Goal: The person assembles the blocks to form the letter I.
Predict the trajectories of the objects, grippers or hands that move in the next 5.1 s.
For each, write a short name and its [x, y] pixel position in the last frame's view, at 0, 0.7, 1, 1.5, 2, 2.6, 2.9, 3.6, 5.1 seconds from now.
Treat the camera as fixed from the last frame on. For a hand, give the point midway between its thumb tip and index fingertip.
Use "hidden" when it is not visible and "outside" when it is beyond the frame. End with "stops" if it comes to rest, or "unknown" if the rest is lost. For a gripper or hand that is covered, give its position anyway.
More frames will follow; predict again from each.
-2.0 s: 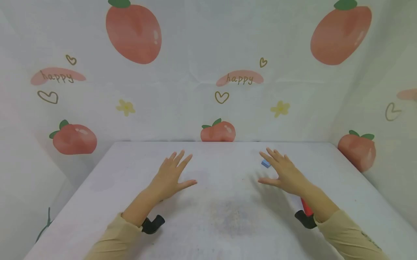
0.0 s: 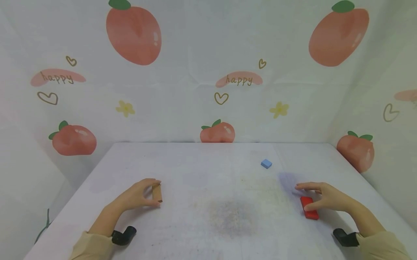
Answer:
plain wooden rectangular block: [156, 192] [156, 192] [157, 192] [158, 192] [161, 191] [169, 190] [172, 190] [181, 189] [205, 187]
left hand: [157, 196] [156, 196] [156, 196] [157, 195] [160, 194] [168, 193] [171, 192] [181, 191] [205, 189]
right hand: [299, 199] [302, 208] stops

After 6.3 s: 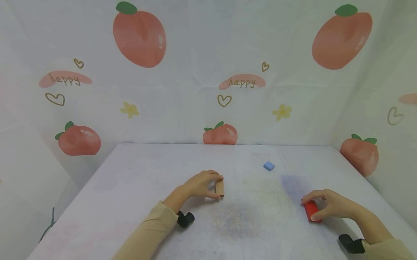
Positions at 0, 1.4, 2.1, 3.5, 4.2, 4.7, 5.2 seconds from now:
plain wooden rectangular block: [220, 188] [231, 187] [234, 187] stops
left hand: [220, 190] [232, 189] stops

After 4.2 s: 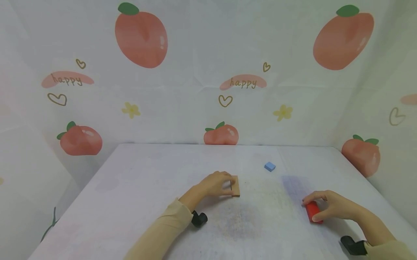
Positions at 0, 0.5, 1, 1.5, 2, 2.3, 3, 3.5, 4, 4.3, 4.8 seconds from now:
red rectangular block: [313, 212] [313, 212] [313, 212] [313, 211] [307, 208] [301, 206] [285, 201] [277, 200] [270, 199] [266, 199] [262, 200]
right hand: [307, 213] [306, 213] [311, 212] [310, 213] [306, 209] [300, 207] [284, 203] [276, 201] [268, 201] [264, 201] [260, 202]

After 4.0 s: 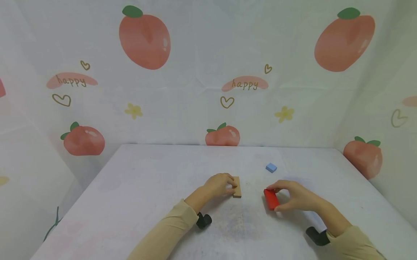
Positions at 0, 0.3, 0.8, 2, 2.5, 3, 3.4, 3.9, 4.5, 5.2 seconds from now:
red rectangular block: [272, 199] [267, 200] [263, 200] [253, 205] [250, 206] [248, 208] [246, 209] [243, 209] [240, 209] [239, 209]
right hand: [270, 201] [266, 201] [262, 202] [251, 206] [248, 208] [246, 210] [244, 211] [242, 211] [238, 212] [237, 211]

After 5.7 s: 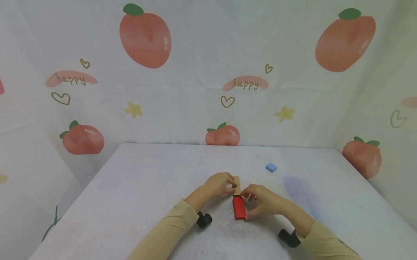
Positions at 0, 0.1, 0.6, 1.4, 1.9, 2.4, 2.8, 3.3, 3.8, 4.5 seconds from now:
left hand: [234, 191] [234, 191] [234, 191] [234, 191] [234, 191] [234, 191] [234, 191] [234, 191] [234, 191] [236, 202]

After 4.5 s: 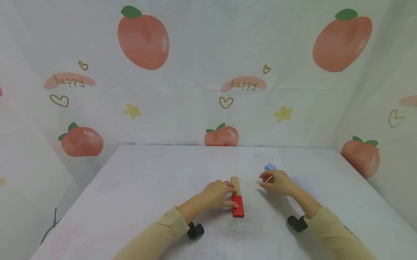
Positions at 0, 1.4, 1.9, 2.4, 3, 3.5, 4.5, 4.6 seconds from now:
small blue block: [270, 168] [270, 168] [270, 167] [269, 167] [265, 168] [264, 168] [256, 169] [255, 169]
right hand: [259, 184] [274, 171] [274, 171] [273, 171] [269, 170] [267, 170] [259, 172] [259, 172]

